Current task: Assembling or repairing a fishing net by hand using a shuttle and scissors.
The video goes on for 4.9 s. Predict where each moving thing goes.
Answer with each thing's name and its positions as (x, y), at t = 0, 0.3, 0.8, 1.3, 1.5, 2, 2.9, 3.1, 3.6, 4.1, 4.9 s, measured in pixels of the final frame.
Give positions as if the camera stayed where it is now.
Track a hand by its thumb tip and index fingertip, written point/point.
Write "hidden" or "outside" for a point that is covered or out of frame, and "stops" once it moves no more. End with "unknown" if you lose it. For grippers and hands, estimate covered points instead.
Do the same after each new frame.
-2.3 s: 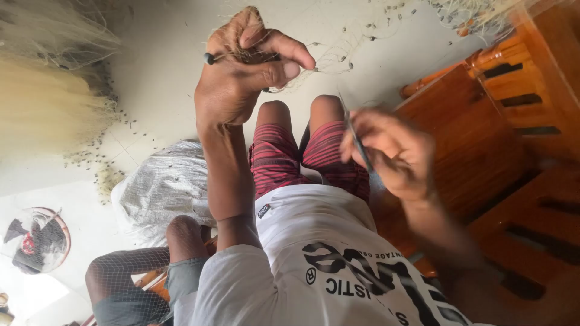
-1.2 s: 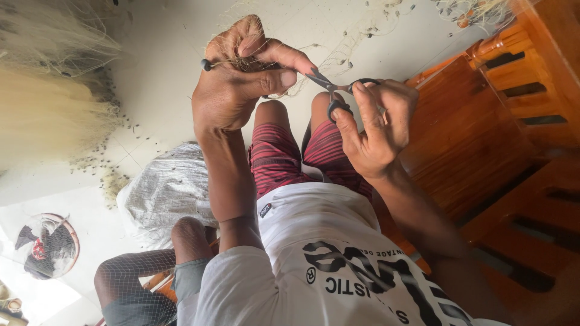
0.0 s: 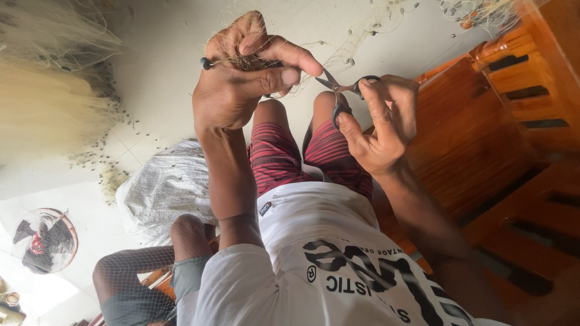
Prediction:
fishing net with small weights: (250, 63) (250, 64) (246, 63) (247, 63) (248, 64) (249, 63) (233, 57) (239, 59) (237, 71) (230, 72) (238, 71)
black-handled scissors: (341, 90) (340, 89) (340, 88) (339, 89) (340, 89) (341, 88) (410, 82) (414, 114) (392, 113) (361, 70) (375, 70)
left hand: (294, 79)/(248, 56) (292, 80)/(249, 58) (289, 81)/(248, 54) (291, 82)/(251, 57) (293, 83)/(249, 57) (293, 83)/(251, 56) (275, 53)/(231, 55) (276, 61)/(232, 65) (276, 84)/(233, 70) (279, 87)/(232, 66) (288, 82)/(244, 64)
right hand: (340, 109)/(358, 81) (340, 105)/(358, 80) (340, 100)/(357, 81) (340, 103)/(356, 81) (338, 104)/(357, 82) (343, 103)/(361, 81) (397, 92)/(420, 72) (415, 123)/(417, 111) (391, 111)/(408, 95) (375, 56)/(368, 61) (401, 36)/(377, 61)

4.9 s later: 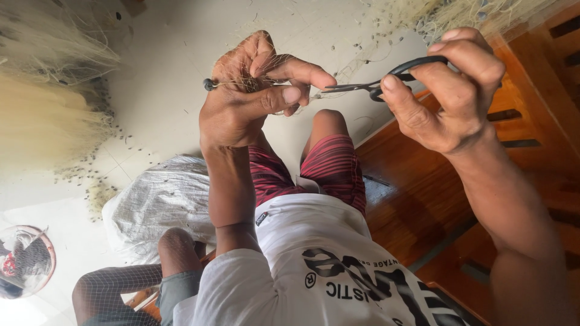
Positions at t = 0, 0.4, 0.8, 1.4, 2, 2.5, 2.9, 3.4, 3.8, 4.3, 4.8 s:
fishing net with small weights: (249, 83) (250, 87) (249, 85) (249, 80) (263, 34) (261, 45) (273, 40) (323, 54) (320, 62) (292, 56) (295, 64)
black-handled scissors: (372, 87) (372, 88) (372, 88) (380, 91) (412, 180) (422, 192) (426, 195) (438, 198) (423, 198) stops
dark netting shuttle: (377, 180) (377, 180) (377, 180) (377, 180) (377, 180) (377, 180) (377, 180) (377, 180) (377, 180) (375, 186) (438, 159)
left hand: (294, 95)/(255, 77) (297, 99)/(255, 82) (293, 97)/(254, 80) (292, 90)/(249, 76) (279, 47)/(249, 57) (286, 54)/(252, 51) (287, 40)/(283, 16) (324, 42)/(344, 25) (323, 47)/(331, 45) (327, 51)/(332, 49) (336, 65)/(337, 61)
right hand: (394, 58)/(374, 78) (390, 60)/(374, 78) (387, 62)/(372, 77) (400, 56)/(381, 81) (408, 181)/(413, 176) (421, 191)/(422, 198) (426, 196)/(422, 201) (425, 203)/(426, 199) (381, 194)/(383, 182) (376, 190)/(380, 186) (445, 169)/(448, 156)

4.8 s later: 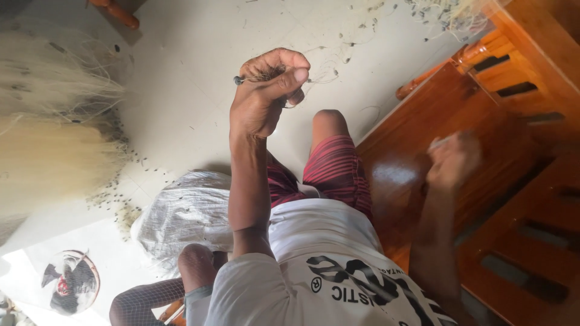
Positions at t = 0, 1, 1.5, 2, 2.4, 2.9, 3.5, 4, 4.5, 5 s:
fishing net with small weights: (263, 77) (264, 95) (267, 97) (253, 99) (255, 97) (259, 95) (271, 97) (264, 98) (261, 98) (258, 100)
dark netting shuttle: (437, 145) (349, 59) (347, 63) (347, 73) (347, 79) (351, 98) (390, 143) (393, 151) (405, 150) (409, 151)
left hand: (304, 72)/(304, 68) (295, 96)/(298, 91) (297, 97)/(299, 90) (281, 100)/(275, 94) (285, 94)/(289, 85) (290, 90)/(291, 86) (300, 94)/(304, 91) (292, 98)/(296, 92) (292, 96)/(295, 93) (290, 97)/(292, 94)
right hand: (444, 156)/(446, 141) (335, 68)/(344, 55) (330, 66)/(329, 48) unknown

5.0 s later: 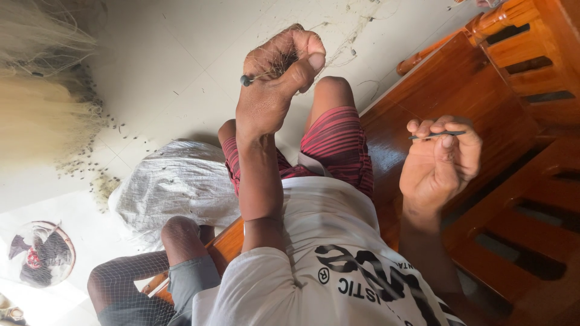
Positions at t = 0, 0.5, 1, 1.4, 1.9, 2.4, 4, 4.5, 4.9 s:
fishing net with small weights: (279, 65) (287, 69) (289, 70) (291, 72) (286, 71) (288, 67) (262, 63) (273, 58) (280, 63)
dark netting shuttle: (438, 135) (380, 81) (347, 63) (328, 78) (347, 92) (358, 80) (295, 25) (325, 26) (345, 26)
left hand: (317, 64)/(321, 60) (324, 65)/(325, 63) (329, 74)/(328, 72) (330, 75)/(331, 69) (323, 73)/(324, 69) (325, 67)/(327, 62) (300, 68)/(287, 49) (310, 55)/(314, 51) (321, 64)/(320, 56)
right hand: (441, 139)/(450, 127) (377, 83)/(372, 66) (356, 65)/(354, 57) (321, 97)/(328, 92) (344, 99)/(343, 84) (357, 83)/(361, 57) (269, 39)/(253, 27) unknown

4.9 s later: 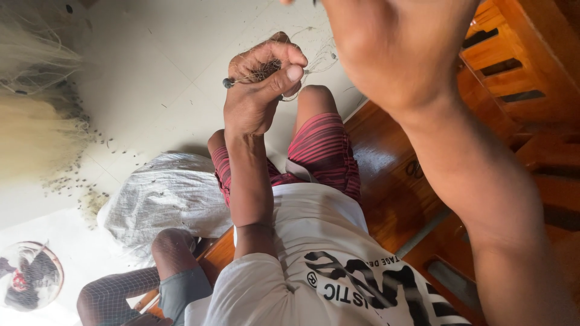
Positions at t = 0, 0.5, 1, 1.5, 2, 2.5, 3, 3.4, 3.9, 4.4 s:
fishing net with small weights: (263, 72) (262, 68) (267, 68) (269, 71) (271, 73) (266, 52) (263, 49) (266, 52) (267, 63) (273, 69)
dark netting shuttle: (317, 36) (339, 36) (350, 48) (357, 51) (366, 56) (457, 95) (469, 97) (430, 87) (336, 60) (336, 64)
left hand: (302, 71)/(300, 64) (299, 66)/(299, 61) (308, 64)/(307, 61) (315, 68)/(313, 64) (307, 67)/(310, 67) (300, 53)/(304, 56) (296, 51)/(301, 52) (301, 54)/(305, 57) (312, 66)/(307, 70) (318, 71)/(314, 72)

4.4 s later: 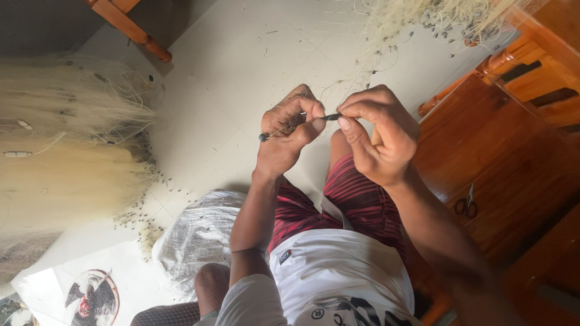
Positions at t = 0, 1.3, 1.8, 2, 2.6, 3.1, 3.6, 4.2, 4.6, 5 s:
fishing net with small weights: (289, 121) (292, 117) (292, 118) (293, 119) (290, 121) (295, 122) (294, 117) (297, 116) (301, 124) (299, 113)
dark netting shuttle: (335, 117) (350, 121) (351, 123) (349, 125) (331, 128) (337, 126) (393, 151) (371, 144) (376, 143) (387, 120)
left hand: (325, 121)/(324, 122) (324, 122)/(325, 121) (326, 119)/(326, 118) (327, 120)/(326, 118) (325, 125)/(324, 121) (323, 127)/(323, 124) (321, 123)/(321, 121) (324, 120)/(324, 120) (326, 125)/(329, 120) (311, 121)/(315, 118)
right hand: (339, 113)/(340, 110) (349, 120)/(339, 111) (345, 121)/(334, 111) (346, 124)/(336, 111) (331, 132)/(328, 121) (340, 132)/(346, 113) (405, 172)/(406, 155) (344, 143)/(341, 135) (354, 152)/(350, 151) (368, 132)/(363, 130)

